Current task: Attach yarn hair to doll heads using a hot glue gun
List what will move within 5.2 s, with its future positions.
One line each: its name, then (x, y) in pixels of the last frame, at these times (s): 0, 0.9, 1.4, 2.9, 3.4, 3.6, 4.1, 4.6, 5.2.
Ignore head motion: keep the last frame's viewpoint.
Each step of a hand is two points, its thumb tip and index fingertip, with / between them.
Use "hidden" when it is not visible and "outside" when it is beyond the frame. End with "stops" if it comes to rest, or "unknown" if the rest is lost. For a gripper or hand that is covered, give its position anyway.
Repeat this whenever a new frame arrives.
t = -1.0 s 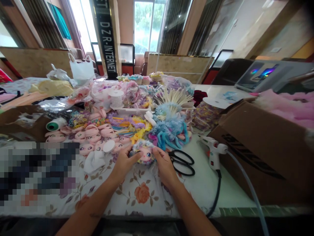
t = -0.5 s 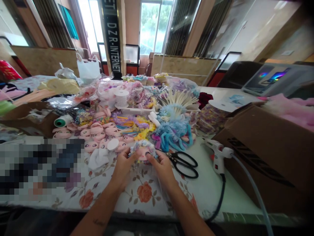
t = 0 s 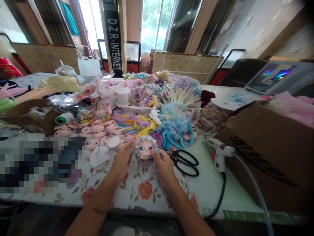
doll head with pastel yarn hair: (146, 148) (139, 154) hidden (140, 160) (142, 154) (143, 154) (143, 153) (138, 154) (137, 155)
left hand: (137, 141)/(140, 143) (137, 154)/(132, 142) unknown

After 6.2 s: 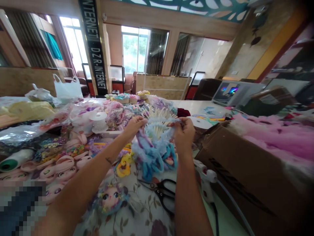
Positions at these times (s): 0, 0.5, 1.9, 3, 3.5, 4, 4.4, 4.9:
light blue ruffled strip: (158, 127) (152, 133) (159, 129) (130, 155) (119, 197) (124, 192) (125, 199) (131, 196)
left hand: (149, 121)/(147, 124) (125, 120)/(124, 122) (160, 144)/(161, 136) (90, 158)/(96, 148) (103, 198)/(111, 189) (109, 192)/(115, 180) (113, 173)/(115, 175) (119, 165)/(124, 159)
right hand: (174, 120)/(176, 120) (170, 125)/(175, 121) (164, 120)/(164, 121) (158, 157)/(164, 154) (133, 210)/(135, 175) (130, 194)/(133, 187) (132, 193)/(136, 201) (135, 192)/(140, 197)

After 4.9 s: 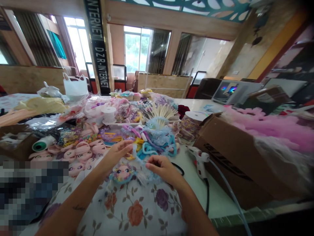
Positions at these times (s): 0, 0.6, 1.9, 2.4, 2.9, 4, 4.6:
light blue ruffled strip: (142, 167) (163, 159) (151, 126) (157, 119) (163, 126) (153, 130) (158, 181)
purple pipe cleaner: (140, 134) (147, 135) (142, 119) (142, 118) (140, 124) (137, 128) (140, 128)
left hand: (132, 144)/(134, 142) (145, 127)/(146, 128) (142, 108)/(144, 108) (142, 119)/(141, 117) (134, 116)/(132, 116) (132, 133)/(131, 134) (136, 160)/(135, 158)
right hand: (145, 163)/(148, 168) (160, 142)/(161, 146) (148, 119)/(156, 106) unknown

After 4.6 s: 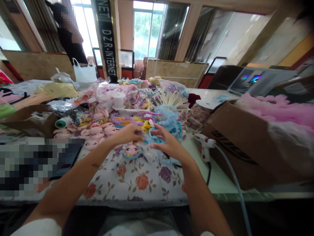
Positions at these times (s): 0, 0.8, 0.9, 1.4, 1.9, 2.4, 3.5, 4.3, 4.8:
doll head with pastel yarn hair: (131, 151) (136, 152) (136, 151) (132, 145) (130, 139) (138, 143) (139, 149) (140, 155) (141, 156)
light blue ruffled strip: (165, 157) (170, 151) stops
left hand: (145, 139)/(144, 138) (131, 158)/(138, 149) (130, 157)/(138, 147) (132, 149)/(138, 141) (124, 139)/(127, 135) (135, 146)/(132, 139) (139, 149)/(135, 136) (141, 157)/(143, 148) (141, 158)/(142, 142)
right hand: (152, 144)/(152, 127) (161, 142)/(164, 146) (161, 141)/(163, 145) (163, 139)/(165, 145) (160, 136)/(161, 138) (140, 143)/(142, 135) (144, 152)/(142, 144) (140, 158)/(138, 141) (140, 160)/(136, 148)

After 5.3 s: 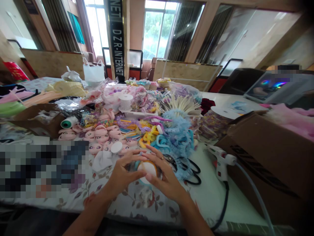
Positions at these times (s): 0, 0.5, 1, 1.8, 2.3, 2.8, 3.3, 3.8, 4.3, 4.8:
doll head with pastel yarn hair: (147, 170) (138, 163) (125, 146) (136, 145) (138, 153) (134, 153) stops
white hot glue gun: (222, 160) (222, 160) (222, 162) (226, 166) (167, 166) (159, 167) stops
left hand: (146, 171)/(146, 160) (137, 161)/(135, 150) (123, 145)/(126, 141) (136, 146)/(131, 134) (137, 155)/(138, 143) (137, 157)/(140, 146) stops
right hand: (146, 174)/(142, 155) (167, 162)/(165, 150) (229, 183)/(238, 179) (212, 166)/(210, 171) (156, 173)/(154, 174) (151, 174)/(150, 180) (152, 175)/(152, 184) (155, 174)/(155, 184) (154, 177)/(154, 186) (153, 175)/(152, 181)

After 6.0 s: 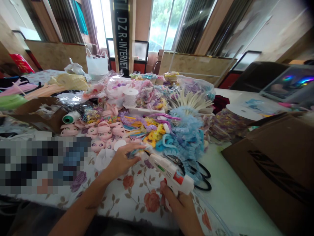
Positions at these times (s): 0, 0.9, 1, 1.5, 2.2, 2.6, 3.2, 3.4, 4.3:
white hot glue gun: (171, 172) (169, 171) (169, 172) (173, 172) (176, 176) (173, 174) (173, 173) (173, 174) (176, 177)
left hand: (142, 157)/(145, 147) (143, 158)/(145, 147) (143, 158)/(145, 147) (143, 157)/(145, 147) (142, 157)/(142, 142) (143, 158)/(144, 145) (142, 159)/(144, 145) (142, 159)/(144, 145) (142, 156)/(140, 141)
right hand: (161, 181)/(162, 192) (161, 181)/(161, 193) (161, 182)/(161, 191) (165, 181)/(165, 194) (165, 182)/(162, 189) (162, 182)/(163, 190) (163, 182)/(163, 193) (164, 182)/(164, 195) (165, 183)/(166, 197)

